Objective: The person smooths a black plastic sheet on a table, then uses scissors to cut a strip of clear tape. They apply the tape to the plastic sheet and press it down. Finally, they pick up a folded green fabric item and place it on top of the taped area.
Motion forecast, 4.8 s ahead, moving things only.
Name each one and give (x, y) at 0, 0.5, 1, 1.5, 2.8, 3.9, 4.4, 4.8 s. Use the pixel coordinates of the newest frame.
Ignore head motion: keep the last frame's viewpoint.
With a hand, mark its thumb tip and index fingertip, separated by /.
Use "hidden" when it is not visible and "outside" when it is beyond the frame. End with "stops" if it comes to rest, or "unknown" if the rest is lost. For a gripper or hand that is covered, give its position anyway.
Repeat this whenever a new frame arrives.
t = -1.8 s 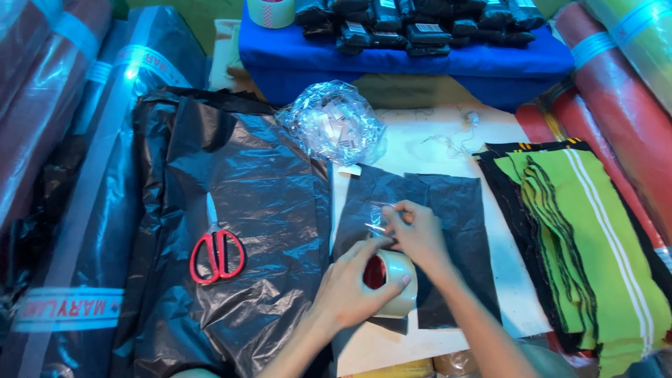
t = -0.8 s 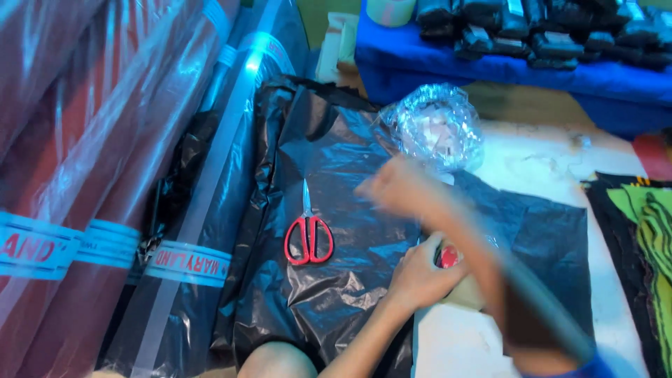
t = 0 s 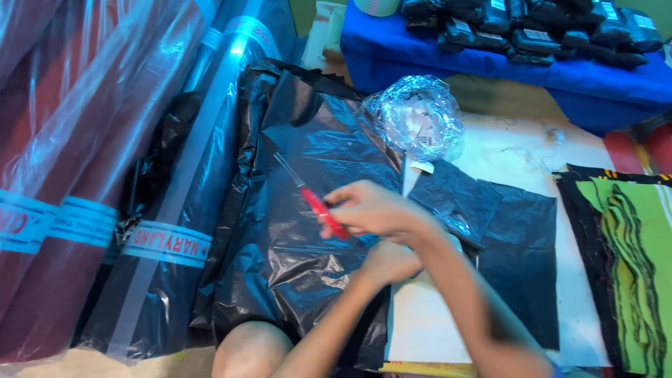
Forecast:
red-handled scissors: (315, 204) (504, 254) (489, 271) (481, 270) (504, 262) (392, 215) (344, 193) (346, 201)
clear tape roll with red core: (446, 250) (422, 255) (424, 261) (430, 266) (404, 228) (351, 202) (329, 196) (338, 202)
strip of clear tape: (458, 224) (429, 214) (444, 223) (450, 227) (457, 212) stops
left hand: (458, 254)/(433, 225) (431, 248)/(432, 214) (438, 258)/(437, 208) (445, 277)/(444, 216) (417, 240)/(413, 192) (353, 230)/(344, 171) (329, 192)/(329, 176) (419, 219)/(418, 207)
right hand: (327, 211)/(321, 208) (502, 258)/(496, 270) (487, 280)/(479, 280) (481, 280)/(468, 275) (505, 264)/(511, 291) (380, 224)/(398, 232) (338, 207)/(355, 213) (456, 216)/(463, 215)

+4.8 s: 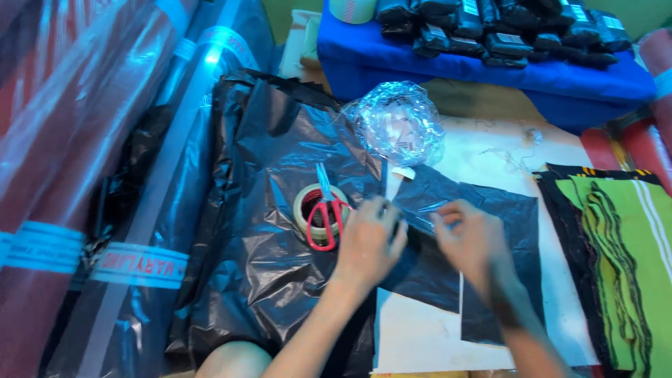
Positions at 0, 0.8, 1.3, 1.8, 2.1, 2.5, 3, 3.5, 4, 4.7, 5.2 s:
strip of clear tape: (428, 213) (455, 207) (425, 203) (438, 212) (450, 205) (449, 207) (433, 192) (426, 198) (467, 180) (512, 165) (454, 195)
small black plastic sheet: (422, 236) (436, 242) (425, 239) (428, 242) (429, 241) (426, 247) (429, 246) (432, 255) (437, 264) (436, 265) (433, 267)
left hand: (400, 226)/(399, 213) (421, 278)/(422, 225) (418, 234)/(391, 215) (436, 264)/(407, 234) (435, 286)/(436, 244) (430, 300)/(433, 259) (434, 267)/(423, 229) (441, 261)/(421, 213) (452, 274)/(424, 227) (448, 271)/(421, 227) (429, 218)/(419, 194)
right hand: (437, 221)/(443, 219) (489, 209)/(491, 203) (447, 228)/(450, 218) (465, 212)/(465, 205) (485, 204)/(485, 198) (475, 194)/(475, 189) (456, 180)/(454, 179) (455, 175)/(452, 174) (518, 158)/(514, 157) (613, 145)/(611, 147) (542, 206)/(532, 203)

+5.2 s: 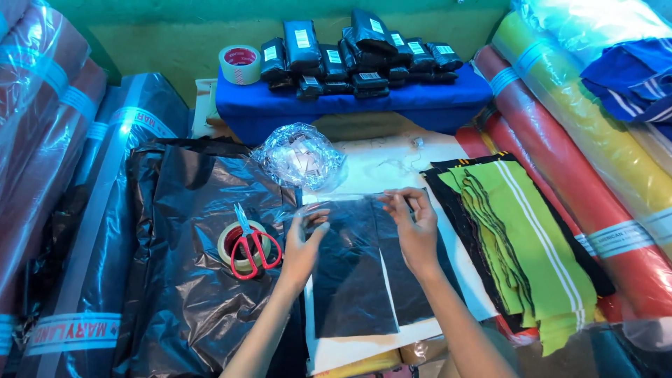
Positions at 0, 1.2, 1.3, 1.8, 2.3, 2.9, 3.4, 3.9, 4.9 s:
strip of clear tape: (349, 201) (318, 215) (321, 219) (315, 229) (313, 225) (312, 229) (378, 202) (332, 224) (328, 236)
left hand: (327, 223)/(320, 206) (290, 221)/(277, 206) (293, 223)/(285, 204) (315, 237)/(296, 205) (308, 231)/(273, 195) (306, 235)/(268, 190) (296, 236)/(284, 211) (330, 238)/(338, 236) (302, 222)/(317, 233)
right hand: (398, 194)/(395, 193) (374, 227)/(364, 226) (388, 216)/(368, 224) (360, 241)/(351, 247) (357, 243)/(348, 238) (354, 245)/(351, 240) (396, 214)/(393, 207) (345, 239)/(345, 226) (340, 247)/(345, 228)

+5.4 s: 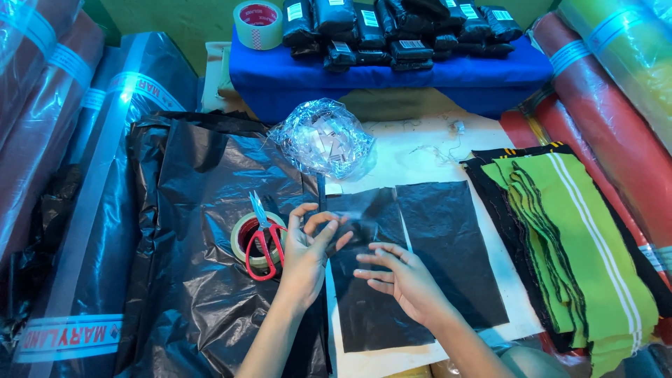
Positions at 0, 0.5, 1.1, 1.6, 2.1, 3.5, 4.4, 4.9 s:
strip of clear tape: (352, 223) (368, 265) (373, 256) (369, 267) (373, 267) (385, 257) (370, 249) (370, 246)
left hand: (331, 226)/(314, 204) (349, 245)/(343, 221) (339, 240)/(329, 211) (352, 262)/(348, 244) (367, 270)/(362, 276) (346, 236)/(358, 235) (357, 242)/(373, 229) (352, 237)/(365, 237)
right hand: (381, 251)/(372, 246) (386, 237)/(362, 252) (398, 242)/(386, 251) (386, 270)/(384, 267) (400, 256)/(395, 263) (434, 248)/(425, 197) (375, 260)/(371, 230) (376, 252)/(375, 251)

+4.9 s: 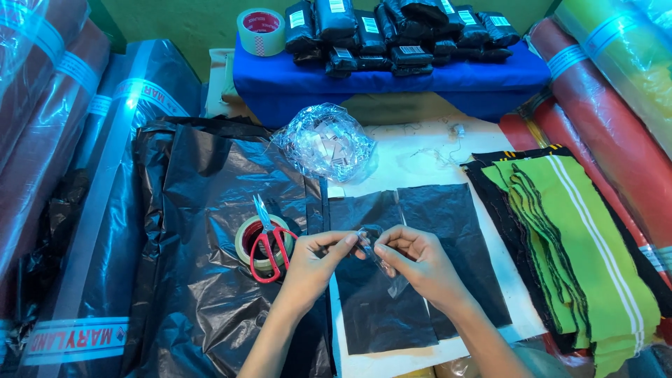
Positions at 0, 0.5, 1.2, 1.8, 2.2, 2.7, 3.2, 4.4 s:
strip of clear tape: (371, 247) (369, 243) (379, 253) (372, 242) (371, 245) (364, 247) (366, 256) (378, 259)
left hand: (352, 237)/(366, 238) (352, 235)/(365, 235) (374, 258)/(379, 254) (371, 252)/(378, 260) (358, 242)/(368, 249) (349, 236)/(365, 233) (359, 248)/(364, 246) (357, 246)/(358, 239)
right hand: (377, 253)/(375, 252) (377, 249)/(374, 245) (378, 241)/(374, 237) (377, 244)/(374, 238) (386, 233)/(386, 226) (376, 245)/(375, 241) (371, 251)/(369, 248) (404, 233)/(379, 238)

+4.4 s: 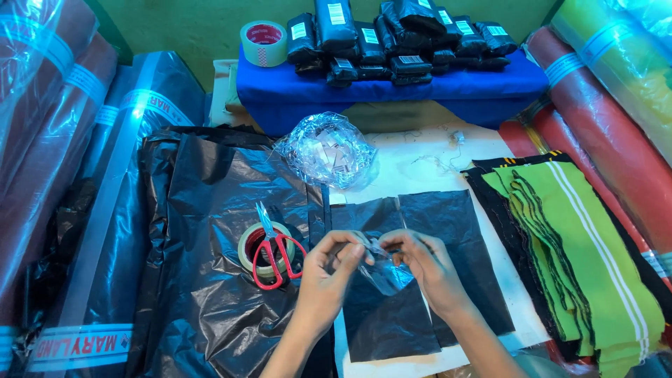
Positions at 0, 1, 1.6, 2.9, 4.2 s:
strip of clear tape: (382, 266) (377, 258) (406, 250) (456, 211) (443, 197)
small black plastic sheet: (382, 277) (382, 277) (382, 277) (394, 266) (389, 264)
left hand: (362, 253)/(363, 246) (369, 249)/(371, 225) (355, 235)/(346, 209) (408, 249)/(412, 226) (413, 220)/(454, 236)
right hand: (407, 239)/(383, 244) (394, 247)/(389, 246) (429, 238)/(433, 229) (474, 197)/(468, 179) (453, 203)/(444, 183)

